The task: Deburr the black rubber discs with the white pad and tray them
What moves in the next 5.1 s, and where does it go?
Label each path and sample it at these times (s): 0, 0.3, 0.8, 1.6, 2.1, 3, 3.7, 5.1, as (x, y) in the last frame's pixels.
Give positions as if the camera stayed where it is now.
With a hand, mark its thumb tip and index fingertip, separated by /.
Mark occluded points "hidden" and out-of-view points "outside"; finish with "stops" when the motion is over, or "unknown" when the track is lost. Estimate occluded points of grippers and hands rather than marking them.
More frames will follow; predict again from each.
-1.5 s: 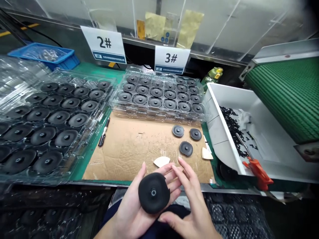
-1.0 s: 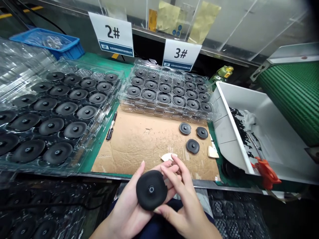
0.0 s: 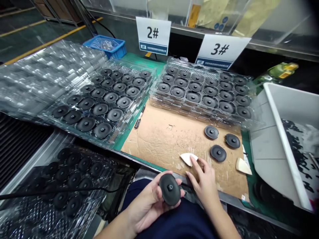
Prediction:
black rubber disc: (170, 189) (166, 175) (186, 170) (194, 186) (197, 199) (180, 168) (189, 179) (194, 173)
white wedge-shaped pad: (188, 159) (191, 151) (184, 171) (211, 192) (186, 177) (188, 167) (197, 192) (193, 175)
left hand: (163, 191)/(170, 175) (159, 177)/(165, 162) (184, 178)/(182, 158) (193, 196)/(191, 165) (196, 194)/(195, 168) (174, 164)/(180, 158) (197, 184)/(191, 158) (190, 176)/(188, 156)
right hand: (190, 170)/(192, 158) (193, 158)/(190, 151) (209, 189)/(203, 170) (218, 202)/(205, 182) (220, 179)/(202, 171) (195, 169)/(190, 161) (216, 198)/(203, 179) (203, 176)/(197, 168)

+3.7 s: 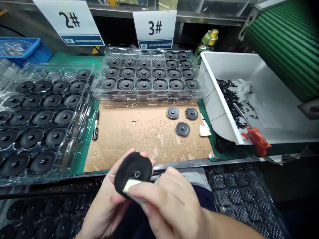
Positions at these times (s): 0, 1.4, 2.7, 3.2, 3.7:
black rubber disc: (134, 174) (143, 164) (133, 183) (146, 188) (140, 177)
white wedge-shaped pad: (133, 188) (162, 160) (165, 159) (159, 162) (147, 170)
left hand: (139, 177)/(138, 150) (133, 170)/(138, 148) (117, 190)/(136, 159) (137, 177)/(153, 177) (123, 194)/(138, 158)
right hand: (145, 186)/(130, 173) (169, 157)/(163, 152) (171, 156)/(167, 150) (155, 179)/(136, 180) (164, 186)/(145, 175)

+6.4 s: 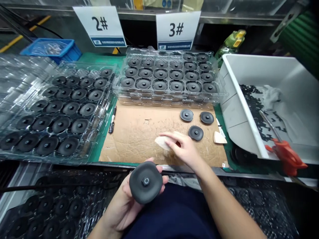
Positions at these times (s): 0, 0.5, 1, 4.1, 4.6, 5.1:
black rubber disc: (146, 182) (150, 172) (151, 191) hidden hidden hidden
black rubber disc: hidden hidden hidden hidden outside (318, 52)
left hand: (129, 184)/(151, 161) (155, 186)/(126, 151) (158, 215)/(146, 154) unknown
right hand: (166, 141)/(159, 137) (175, 158)/(170, 153) (162, 201)/(156, 191) (233, 151)/(221, 142) outside (283, 86)/outside

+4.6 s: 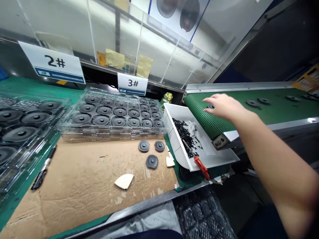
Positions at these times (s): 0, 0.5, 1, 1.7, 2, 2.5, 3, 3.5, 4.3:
black rubber disc: (211, 105) (176, 127) (112, 225) (144, 235) (192, 182) (190, 174) hidden hidden hidden
black rubber disc: (152, 161) (152, 161) (152, 161) (152, 161) (152, 161) (152, 161) (151, 162) (120, 233) (117, 235)
right hand: (201, 111)/(204, 105) (178, 133)/(179, 106) outside/(144, 188) outside/(136, 215) (184, 181)/(191, 175) (184, 174)/(195, 171) (150, 167)/(156, 149) outside/(130, 194) outside/(122, 205)

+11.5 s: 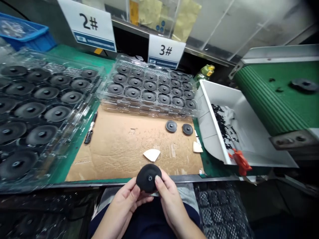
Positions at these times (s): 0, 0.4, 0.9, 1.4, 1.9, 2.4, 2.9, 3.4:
white wedge-shaped pad: (152, 155) (152, 155) (152, 155) (152, 155) (152, 155) (152, 155) (152, 155) (148, 160)
black rubber disc: (149, 179) (211, 172) hidden hidden hidden hidden hidden hidden
black rubber disc: (187, 129) (187, 129) (187, 129) (188, 130) (158, 170) (151, 176) (150, 198) (127, 181)
left hand: (142, 183)/(149, 174) (171, 192)/(174, 186) (179, 188)/(179, 188) (164, 185)/(166, 183) (143, 159)/(159, 153) (135, 163)/(153, 157) (147, 205)/(153, 185) (114, 181)/(127, 165)
right hand: (157, 177)/(149, 167) (221, 167)/(219, 166) (217, 176)/(210, 174) (184, 133)/(192, 120) (157, 195)/(167, 158) (150, 188)/(150, 159) (146, 194)/(138, 182) (151, 160)/(147, 155)

